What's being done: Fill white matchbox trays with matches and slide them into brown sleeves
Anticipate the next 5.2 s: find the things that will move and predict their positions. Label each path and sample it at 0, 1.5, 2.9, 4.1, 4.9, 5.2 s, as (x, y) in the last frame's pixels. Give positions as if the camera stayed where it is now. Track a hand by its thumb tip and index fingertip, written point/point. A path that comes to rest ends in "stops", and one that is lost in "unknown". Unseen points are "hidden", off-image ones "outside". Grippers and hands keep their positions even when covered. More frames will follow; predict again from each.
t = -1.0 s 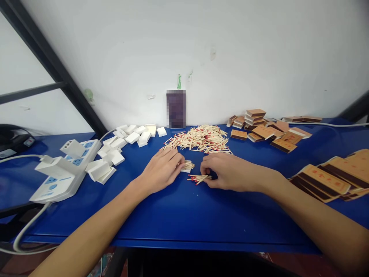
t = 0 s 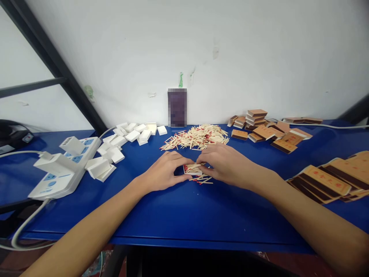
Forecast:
white matchbox tray: (191, 170) (193, 169) (185, 163) (187, 172) stops
left hand: (193, 177)/(196, 164) (195, 166)/(196, 167) (186, 168)/(188, 158) (187, 172)/(193, 165) (191, 171)/(177, 169) (191, 168)/(186, 169)
right hand: (201, 165)/(200, 167) (212, 186)/(210, 185) (196, 165)/(187, 161) (193, 171)/(193, 170) (194, 167)/(193, 171) (193, 167)/(190, 170)

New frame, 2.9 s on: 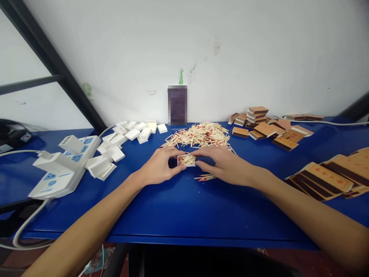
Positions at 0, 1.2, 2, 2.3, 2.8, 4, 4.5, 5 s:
white matchbox tray: (186, 161) (188, 170) (188, 170) (187, 169) stops
single match: hidden (191, 153) (191, 153) (191, 153) (191, 153) (192, 153) (188, 161) hidden
left hand: (187, 166)/(189, 156) (188, 170)/(194, 163) (192, 169)/(178, 168) (192, 166)/(187, 167) (183, 164)/(186, 165) (187, 175)/(190, 168) (187, 174)/(185, 165) (187, 175)/(189, 162)
right hand: (197, 163)/(188, 159) (194, 169)/(194, 168) (195, 165)/(194, 169) (194, 165)/(191, 168) (192, 165)/(191, 167) (195, 152)/(195, 157) (195, 164)/(195, 166) (214, 179)/(213, 179)

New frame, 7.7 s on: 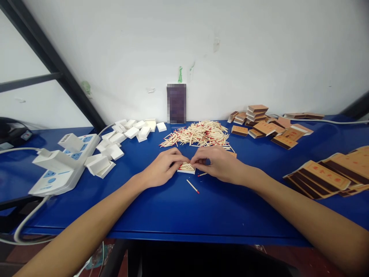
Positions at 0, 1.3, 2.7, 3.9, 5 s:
single match: (193, 186) (193, 186) (193, 186) (186, 152) hidden
left hand: (182, 161)/(191, 164) (186, 168)/(186, 165) (188, 175)/(193, 166) (184, 152)/(184, 156) (186, 172)/(198, 168)
right hand: (193, 164)/(191, 167) (193, 163)/(189, 164) (194, 162)/(196, 164) (190, 155)/(187, 155) (224, 156)/(229, 153)

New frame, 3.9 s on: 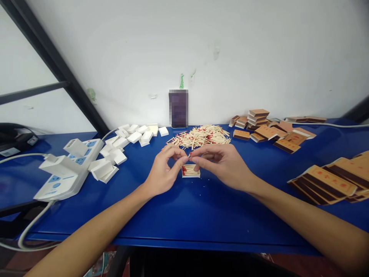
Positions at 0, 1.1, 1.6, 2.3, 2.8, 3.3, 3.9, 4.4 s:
white matchbox tray: (191, 172) (192, 171) (192, 171) (179, 153) (179, 154) (187, 162) (185, 169) (186, 170)
brown matchbox sleeve: hidden (229, 161) (219, 171) (221, 272) outside (201, 243) (202, 168) (203, 171)
left hand: (187, 156)/(186, 160) (188, 176)/(201, 172) (189, 178)/(199, 169) (178, 158)/(181, 147) (177, 159)/(180, 147) (186, 168)/(191, 158) (183, 176)/(193, 162) (186, 175)/(193, 167)
right hand: (193, 159)/(190, 160) (226, 160)/(232, 157) (222, 177)/(218, 170) outside/(204, 255) (199, 273)/(184, 262) (213, 241)/(202, 230) (204, 173)/(199, 164) (204, 177)/(202, 169)

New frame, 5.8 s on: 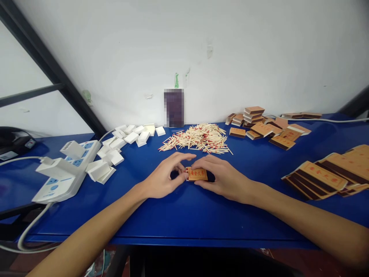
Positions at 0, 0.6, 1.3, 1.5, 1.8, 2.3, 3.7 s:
brown matchbox sleeve: (198, 175) (198, 172) (195, 173) (196, 173) (198, 170) (198, 171) (330, 168)
left hand: (189, 176)/(197, 158) (192, 172)/(192, 166) (191, 176)/(189, 168) (189, 174)/(189, 168) (191, 170)/(190, 168) (188, 171)/(189, 167) (196, 186)/(197, 182)
right hand: (196, 181)/(190, 173) (200, 178)/(190, 169) (197, 179)/(186, 175) (199, 178)/(188, 172) (201, 174)/(192, 167) (201, 176)/(191, 168) (314, 173)/(303, 156)

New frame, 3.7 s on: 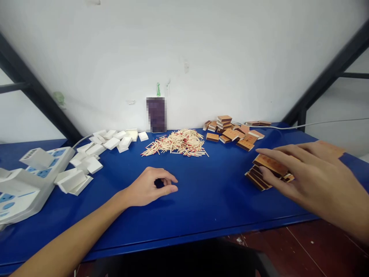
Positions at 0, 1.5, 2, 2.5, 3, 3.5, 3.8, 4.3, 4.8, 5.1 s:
white matchbox tray: hidden (124, 145) (161, 160) (175, 191) (175, 191) (173, 202) stops
brown matchbox sleeve: hidden hidden (191, 170) (198, 162) stops
bunch of matches: hidden hidden hidden hidden (152, 155) (167, 162) (166, 164) (165, 167) (167, 174) (168, 176)
left hand: (177, 188)/(178, 185) (126, 148)/(124, 142) (153, 167)/(154, 166) (157, 166)/(160, 162) (150, 160)/(153, 155) (164, 172)/(171, 170) (159, 167)/(165, 163) (159, 169)/(166, 165) (161, 174)/(166, 171) (163, 175)/(166, 174)

